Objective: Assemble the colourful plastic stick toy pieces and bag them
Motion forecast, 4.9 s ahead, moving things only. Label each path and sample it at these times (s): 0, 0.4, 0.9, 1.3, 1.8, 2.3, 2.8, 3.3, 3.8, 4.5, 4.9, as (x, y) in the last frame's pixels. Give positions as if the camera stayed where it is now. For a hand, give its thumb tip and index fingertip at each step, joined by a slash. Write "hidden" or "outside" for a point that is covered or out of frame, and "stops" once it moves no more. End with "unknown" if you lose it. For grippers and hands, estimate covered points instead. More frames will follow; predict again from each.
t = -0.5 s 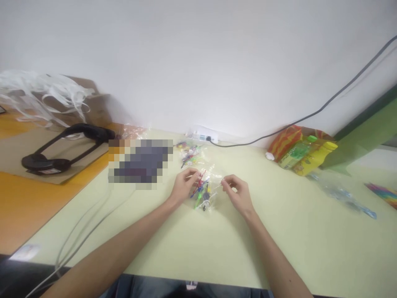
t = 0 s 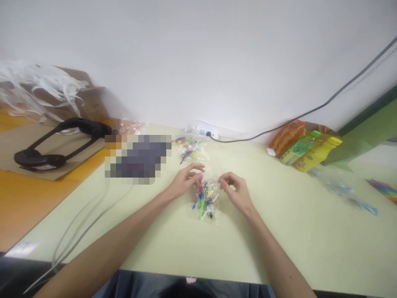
clear plastic bag of colourful stick toy pieces: (205, 198) (206, 204) (210, 203) (212, 203) (213, 203) (212, 203) (208, 203) (207, 201) (203, 198) stops
left hand: (203, 175)/(205, 170) (205, 177)/(203, 182) (207, 181)/(203, 187) (207, 183)/(200, 188) (207, 183)/(199, 183) (206, 182)/(201, 186) (204, 176)/(197, 185) (206, 181)/(200, 181) (204, 178)/(201, 165) (203, 176)/(201, 176) (203, 177)/(201, 177)
right hand: (221, 180)/(220, 183) (220, 182)/(219, 186) (221, 182)/(220, 184) (221, 182)/(221, 185) (220, 181)/(222, 184) (220, 182)/(221, 185) (218, 184)/(221, 187) (217, 183)/(221, 183) (216, 184)/(219, 182) (216, 186)/(222, 186) (217, 188)/(222, 187)

